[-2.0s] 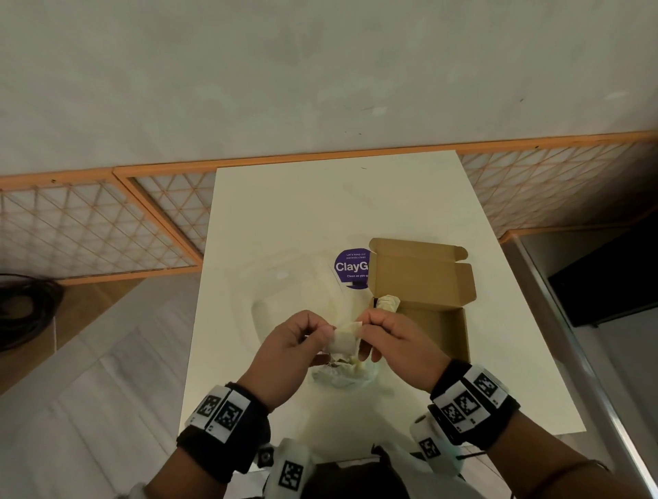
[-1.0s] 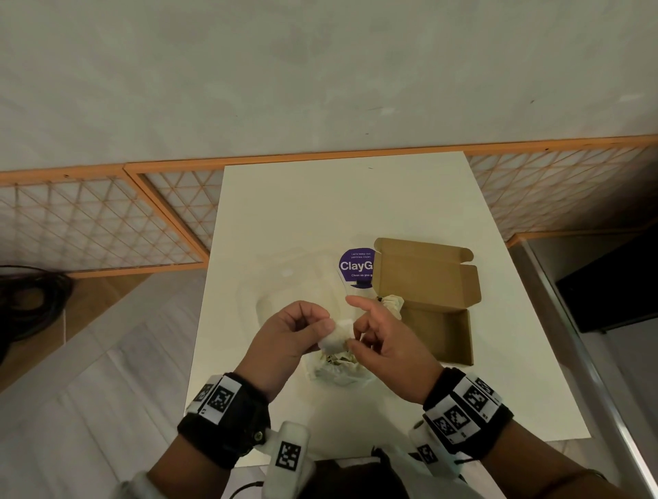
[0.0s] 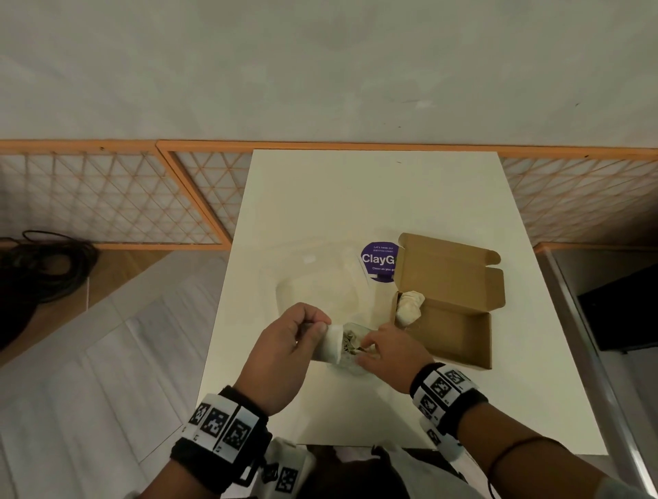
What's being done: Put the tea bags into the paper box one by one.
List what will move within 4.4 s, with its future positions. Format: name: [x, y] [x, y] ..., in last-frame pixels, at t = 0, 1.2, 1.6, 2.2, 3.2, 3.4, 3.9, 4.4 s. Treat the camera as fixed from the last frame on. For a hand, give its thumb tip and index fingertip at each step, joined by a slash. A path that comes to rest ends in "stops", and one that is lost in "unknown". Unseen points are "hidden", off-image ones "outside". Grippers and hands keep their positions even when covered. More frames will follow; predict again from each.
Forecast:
white tea bag: [329, 344] [394, 335] [385, 320] [394, 312] [386, 290] [384, 286] [384, 280] [397, 273]
white tea bag: hidden [407, 312] [409, 305] [412, 294] hidden hidden hidden hidden
left hand: [318, 325]/[327, 328] [385, 320]/[395, 327] [392, 316]/[397, 322] [381, 294]/[390, 298] [376, 273]/[386, 277] [376, 266]/[386, 269] [377, 253]/[387, 256] [387, 251]/[397, 259]
right hand: [356, 350]/[361, 346] [428, 304]/[416, 289] [400, 308]/[396, 322] [423, 274]/[417, 273] [398, 261]/[394, 273] [399, 259]/[393, 276] [403, 250]/[390, 262] [397, 265]/[393, 278]

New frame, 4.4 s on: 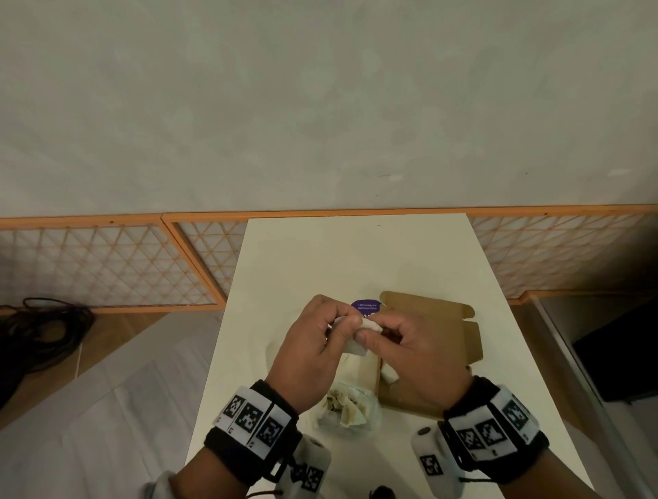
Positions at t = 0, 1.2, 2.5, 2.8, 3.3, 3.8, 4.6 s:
white tea bag: [357, 335] [390, 373] hidden hidden [392, 377] stops
white tea bag: hidden hidden [352, 366] [362, 356] [390, 335] [348, 336] [369, 327]
left hand: [350, 316]/[360, 323] [349, 403]/[347, 395] [349, 346]/[344, 359] [349, 320]/[348, 334] [337, 291]/[343, 307] [337, 260]/[359, 286] [368, 291]/[363, 285]
right hand: [359, 328]/[359, 339] [395, 370]/[402, 370] [367, 367]/[351, 317] [371, 342]/[360, 318] [390, 324]/[386, 311] [360, 319]/[349, 320] [379, 304]/[377, 312]

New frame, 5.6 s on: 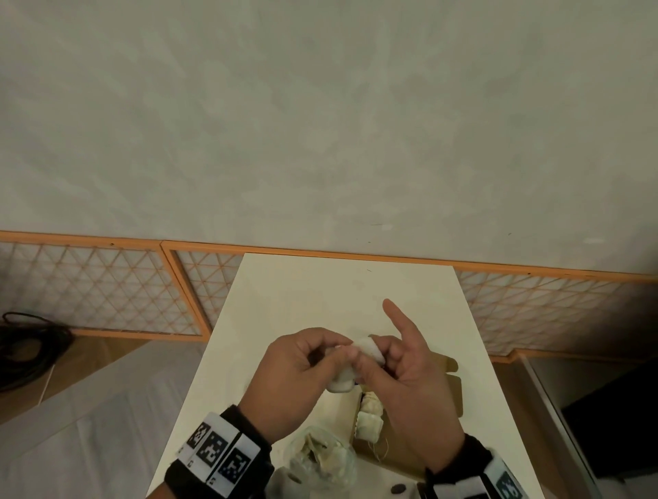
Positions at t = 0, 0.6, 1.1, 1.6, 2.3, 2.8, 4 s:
white tea bag: [355, 365] [345, 389] [367, 387] [401, 376] [393, 418] [407, 407] [390, 413]
left hand: [348, 343]/[355, 353] [339, 337]/[350, 365] [364, 374]/[367, 355] [361, 387]/[360, 388] [318, 454]/[315, 457] [324, 447]/[321, 452] [336, 449]/[334, 445]
right hand: [357, 358]/[385, 303] [357, 367]/[348, 344] [368, 384]/[362, 363] [409, 372]/[412, 374] [396, 411]/[399, 416] [408, 404]/[414, 406] [342, 444]/[335, 435]

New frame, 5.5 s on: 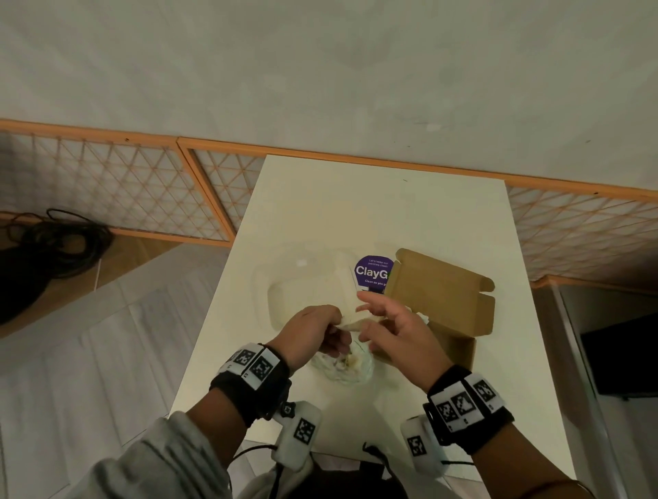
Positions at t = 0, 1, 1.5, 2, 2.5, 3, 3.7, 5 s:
white tea bag: [353, 326] [317, 304] [306, 319] [382, 306] [436, 294] [462, 321] [431, 334] [437, 333]
left hand: [335, 317]/[348, 336] [315, 291]/[324, 299] [306, 305]/[315, 310] [387, 297]/[392, 292] [439, 305]/[432, 301] [400, 317]/[400, 317] [338, 340]/[329, 348] [330, 356]/[333, 353]
right hand: [363, 323]/[357, 295] [335, 341]/[350, 360] [339, 340]/[344, 348] [407, 297]/[387, 293] [438, 308]/[436, 286] [470, 320]/[474, 327] [448, 326]/[448, 329] [385, 353]/[388, 357]

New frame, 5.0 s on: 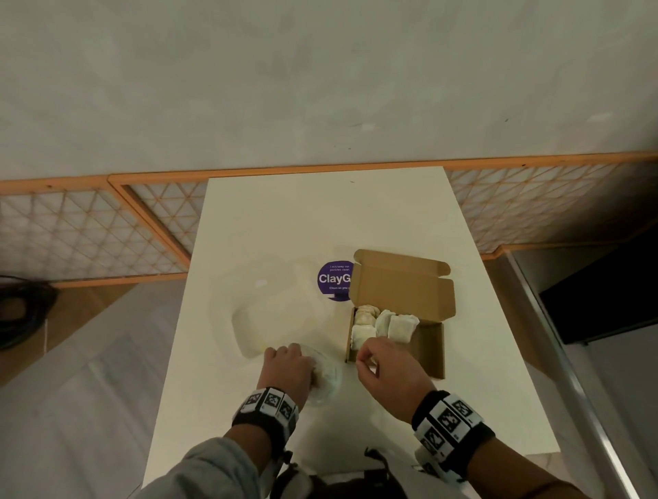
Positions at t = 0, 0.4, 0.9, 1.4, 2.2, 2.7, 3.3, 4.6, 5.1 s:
white tea bag: hidden hidden [313, 340] [309, 349] [357, 337] [426, 340] [419, 332] [411, 322] [411, 322]
left hand: [305, 373]/[308, 369] [299, 349]/[300, 355] [302, 331]/[309, 320] [303, 336]/[306, 333] [333, 327]/[335, 343] [325, 373]/[323, 369] [318, 360]/[313, 367] [316, 337]/[318, 340] [311, 335]/[319, 336]
right hand: [356, 359]/[360, 363] [356, 361]/[358, 363] [324, 338]/[318, 331] [321, 346]/[314, 341] [361, 337]/[367, 347] [436, 339]/[429, 344] [429, 333]/[428, 337] [334, 345]/[321, 327] [328, 342]/[321, 335]

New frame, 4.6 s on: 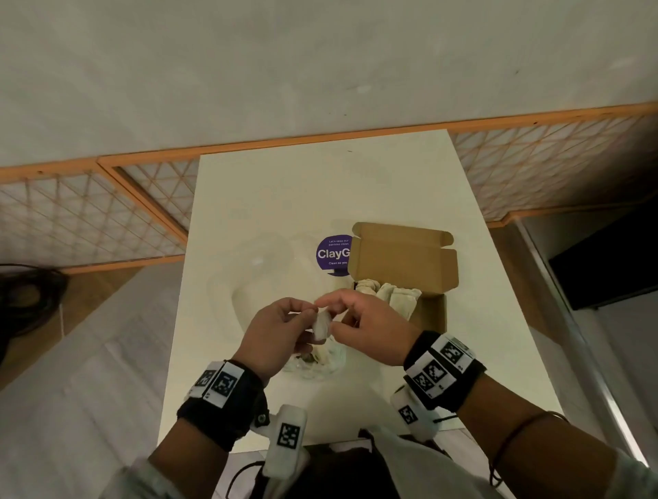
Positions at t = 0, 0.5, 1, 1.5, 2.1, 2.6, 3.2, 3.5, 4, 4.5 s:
white tea bag: [322, 324] [317, 323] [323, 315] [331, 308] [318, 278] [301, 279] [255, 276] [247, 269] [250, 260] [257, 262]
left hand: [312, 314]/[313, 316] [306, 312]/[315, 313] [334, 320]/[330, 304] [308, 289]/[310, 292] [295, 233]/[297, 238] [277, 254]/[281, 249] [241, 258]/[246, 267] [230, 248]/[239, 257] [232, 240]/[244, 251] [241, 242]/[251, 251]
right hand: [329, 322]/[315, 304] [323, 319]/[316, 312] [333, 309]/[333, 314] [349, 300]/[335, 295] [320, 279]/[307, 272] [308, 263]/[315, 268] [293, 336]/[293, 341] [310, 362]/[294, 357] [308, 347]/[309, 337] [320, 351]/[308, 326]

